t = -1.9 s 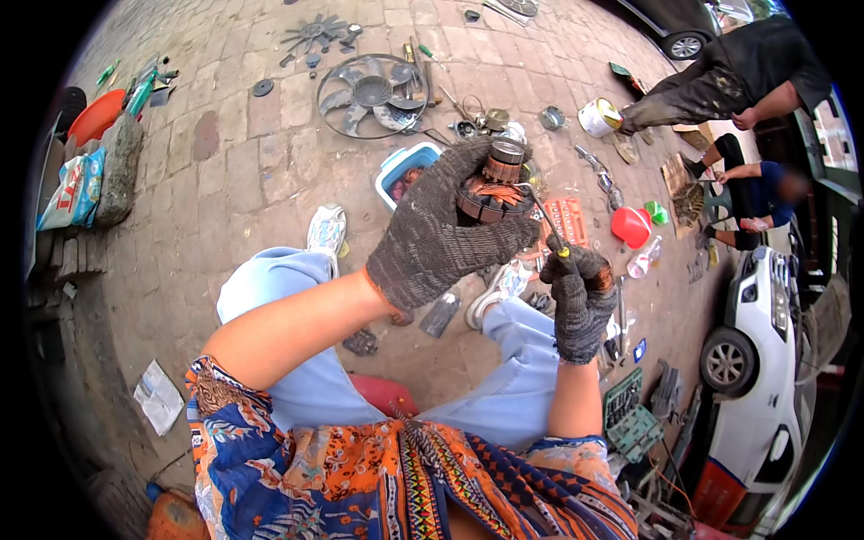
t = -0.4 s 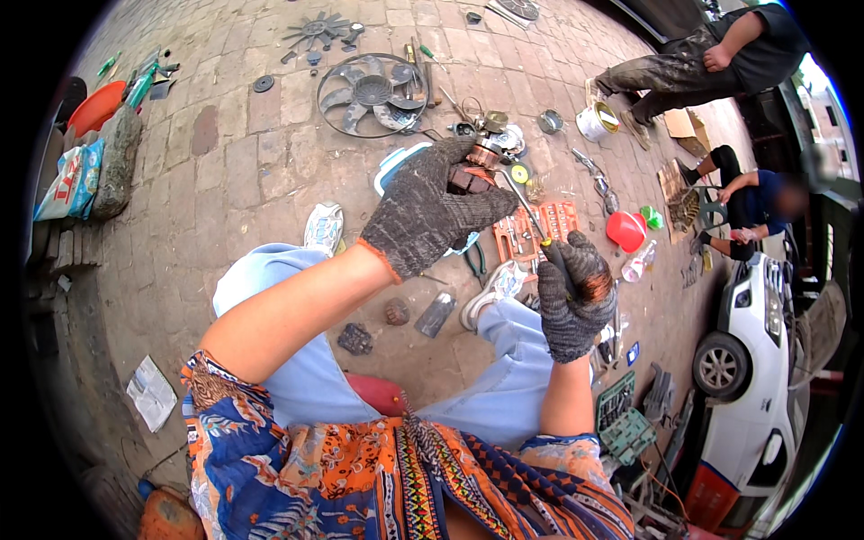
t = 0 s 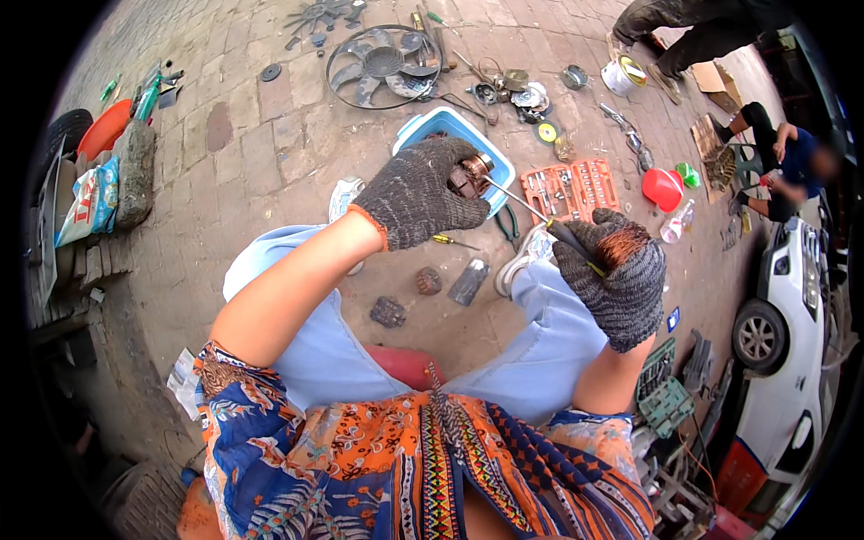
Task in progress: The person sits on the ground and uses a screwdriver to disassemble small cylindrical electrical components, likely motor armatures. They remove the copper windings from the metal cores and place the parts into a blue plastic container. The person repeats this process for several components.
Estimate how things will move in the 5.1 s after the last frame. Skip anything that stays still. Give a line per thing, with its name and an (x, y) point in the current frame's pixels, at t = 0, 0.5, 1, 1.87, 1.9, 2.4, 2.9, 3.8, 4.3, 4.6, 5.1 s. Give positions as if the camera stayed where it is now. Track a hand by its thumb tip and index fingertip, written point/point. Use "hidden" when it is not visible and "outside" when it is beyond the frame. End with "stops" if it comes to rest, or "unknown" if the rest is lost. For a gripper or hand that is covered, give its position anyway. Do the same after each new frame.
motor armature with copper windings: (468, 175) (432, 218) (420, 319) (459, 206) (466, 200) (494, 161) (494, 155) (504, 166) (506, 153) (495, 150) (490, 144)
screwdriver with black and yellow handle: (556, 228) (507, 243) (458, 301) (486, 266) (496, 260) hidden hidden hidden hidden hidden hidden
coil of copper wire: (622, 246) (572, 235) (490, 259) (536, 239) (550, 235) (589, 193) (560, 175) (564, 171) (591, 178) (584, 187) (623, 174)
left hand: (488, 217)/(477, 159) (436, 250)/(438, 210) (403, 330)/(428, 311) (468, 242)/(492, 202) (474, 238)/(496, 195) (496, 199)/(514, 120) (496, 188)/(511, 127) (502, 185)/(524, 132) (515, 196)/(508, 128) (500, 181)/(495, 129) (470, 112)/(513, 123)
right hand: (564, 253)/(570, 228) (531, 263)/(543, 238) (509, 301)/(511, 253) (518, 274)/(530, 249) (527, 270)/(539, 243) (539, 196)/(535, 175) (511, 175)/(509, 166) (522, 171)/(512, 161) (536, 177)/(530, 163) (519, 190)/(527, 169) (584, 154)/(580, 144)

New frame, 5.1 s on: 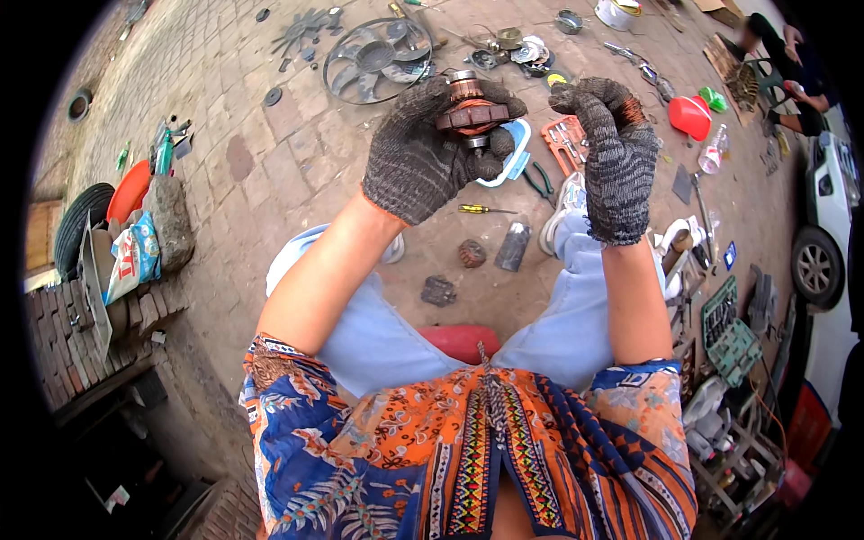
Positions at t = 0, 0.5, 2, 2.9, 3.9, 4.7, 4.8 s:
motor armature with copper windings: (471, 113) (499, 159) hidden (508, 175) (469, 155) (494, 158) (496, 159)
coil of copper wire: (630, 112) (583, 140) (574, 155) (586, 163) (658, 171) (564, 155) (552, 165)
left hand: (437, 87)/(493, 85) (522, 187)/(535, 89) (530, 203)/(541, 177) (508, 209)/(508, 165) (480, 203)/(504, 136) (501, 185)/(531, 134) (502, 182)/(532, 135)
right hand: (581, 99)/(575, 90) (602, 100)/(581, 97) (604, 108)/(573, 100) (632, 117)/(590, 95) (729, 148)/(702, 124) (535, 181)/(529, 180) (523, 192)/(525, 187)

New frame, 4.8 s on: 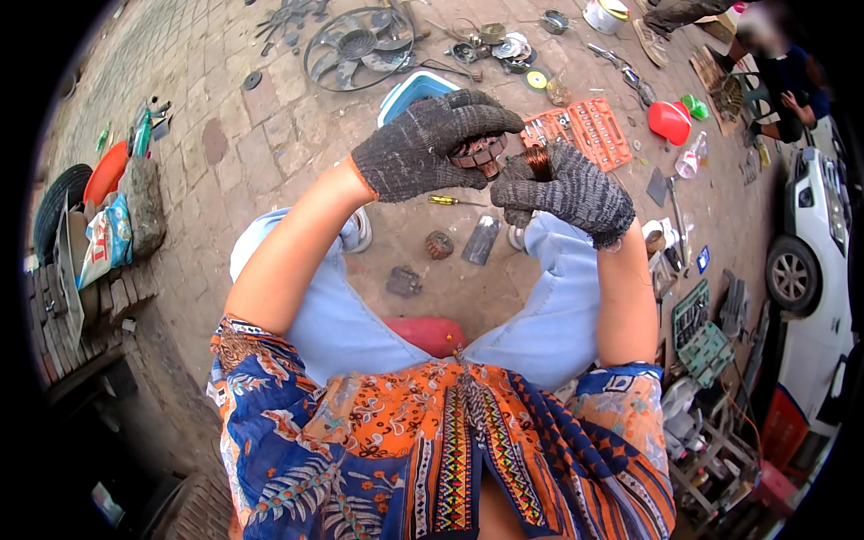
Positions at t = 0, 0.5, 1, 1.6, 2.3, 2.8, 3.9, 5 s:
motor armature with copper windings: (481, 151) (500, 142) (508, 130) (512, 155) (520, 155) (505, 133) (477, 91) (446, 93)
coil of copper wire: (537, 162) (597, 109) (621, 124) (607, 131) (601, 131) (596, 153) (562, 130) (490, 191)
left hand: (486, 175)/(520, 129) (501, 176)/(538, 100) (519, 165)/(523, 86) (495, 182)/(509, 124) (513, 153)/(530, 129) (513, 155)/(512, 106) (471, 121)/(496, 60) (456, 113)/(449, 59)
right hand: (505, 187)/(507, 182) (580, 96)/(548, 105) (580, 128)/(564, 126) (554, 151)/(531, 143) (651, 148)/(610, 170) (560, 175)/(535, 178) (498, 144)/(492, 134) (465, 242)/(459, 214)

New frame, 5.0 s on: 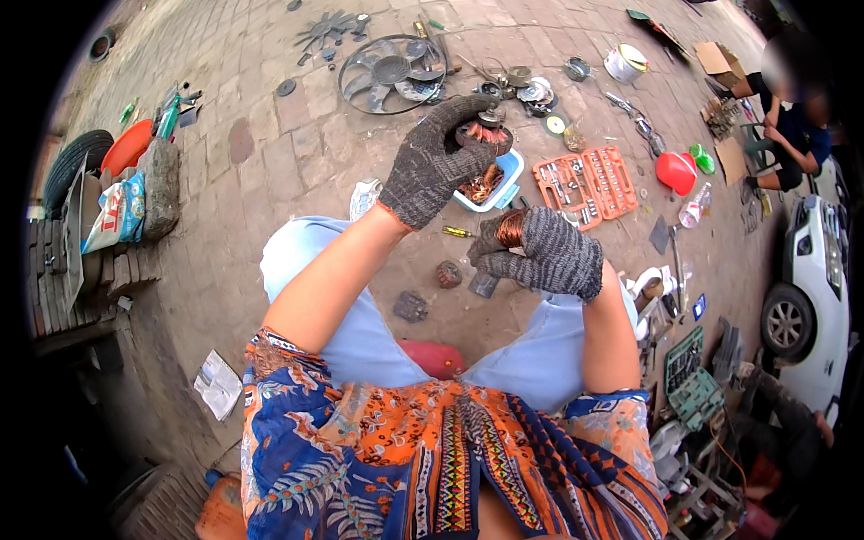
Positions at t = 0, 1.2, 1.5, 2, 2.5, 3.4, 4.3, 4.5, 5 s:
motor armature with copper windings: (485, 136) (503, 172) (501, 163) (522, 178) (519, 179) (481, 134) (489, 133) stops
coil of copper wire: (512, 228) (620, 149) (631, 153) (625, 154) (586, 160) (622, 182) (564, 155) stops
left hand: (492, 156)/(490, 107) (499, 211)/(524, 122) (515, 203)/(528, 111) (536, 214)/(541, 145) (526, 202)/(529, 155) (490, 152)/(476, 102) (497, 148)/(493, 100) (495, 148)/(488, 90) (493, 143)/(491, 101)
right hand: (485, 271)/(481, 246) (585, 142)/(576, 128) (592, 148)/(589, 123) (598, 144)/(584, 130) (609, 132)/(589, 120) (552, 160)/(576, 119) (520, 168)/(523, 158) (529, 162)/(532, 155) (526, 162)/(530, 153)

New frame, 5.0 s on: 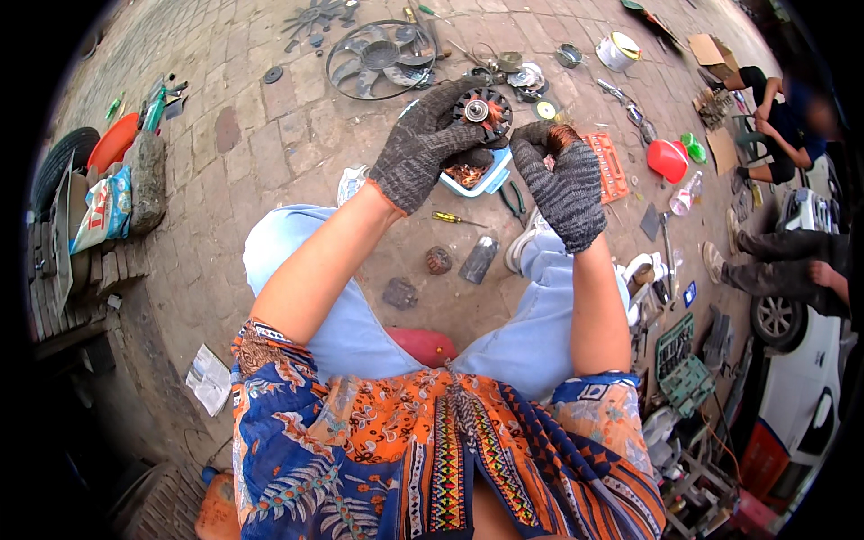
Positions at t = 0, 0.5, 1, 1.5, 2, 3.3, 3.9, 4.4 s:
motor armature with copper windings: (481, 116) (484, 117) (502, 137) (486, 122) (484, 132) (468, 114) (483, 124) (475, 114)
coil of copper wire: (562, 139) (555, 140) (578, 130) (565, 136) (547, 144) (563, 147) (560, 130) (548, 144)
left hand: (484, 129)/(482, 86) (490, 136)/(487, 79) (509, 156)/(515, 99) (478, 129)/(486, 101) (486, 142)/(487, 103) (471, 125)/(469, 88) (485, 136)/(488, 100) (470, 121)/(475, 92)
right hand: (517, 148)/(521, 140) (514, 147)/(517, 140) (536, 126)/(547, 123) (515, 143)/(523, 124) (502, 163)/(510, 145) (523, 162)/(520, 145) (525, 137)/(531, 132) (506, 157)/(509, 143)

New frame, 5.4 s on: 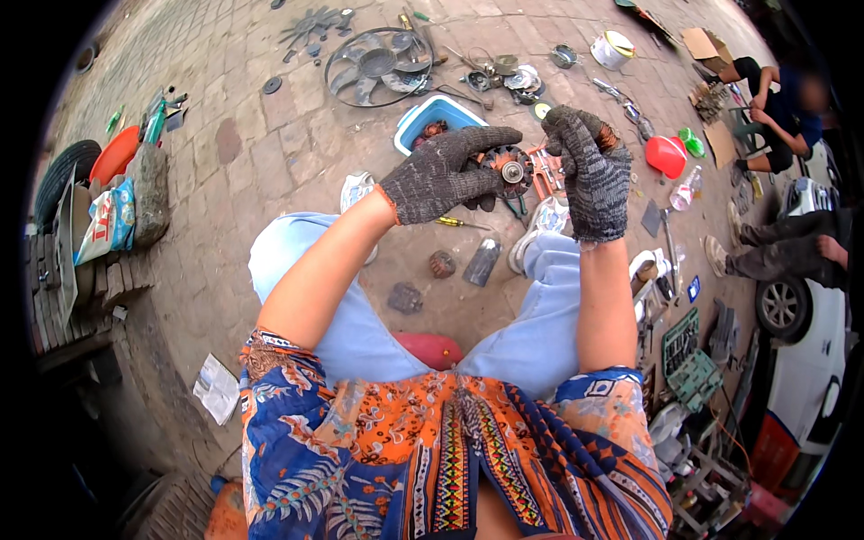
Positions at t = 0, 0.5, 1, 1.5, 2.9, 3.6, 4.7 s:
motor armature with copper windings: (508, 170) (454, 98) (487, 116) (504, 156) (459, 113) (463, 97) (510, 174)
coil of copper wire: (605, 136) (594, 135) (551, 143) (607, 128) (561, 166) (587, 144) (594, 133)
left hand: (503, 178)/(513, 141) (454, 109)/(448, 77) (487, 129)/(487, 85) (495, 167)/(509, 121) (462, 117)/(459, 94) (454, 103)/(456, 76) (506, 177)/(519, 140)
right hand: (568, 121)/(555, 114) (553, 141)/(529, 130) (514, 150)/(514, 145) (565, 122)/(561, 113) (513, 176)/(512, 157) (542, 153)/(533, 137) (554, 128)/(541, 123)

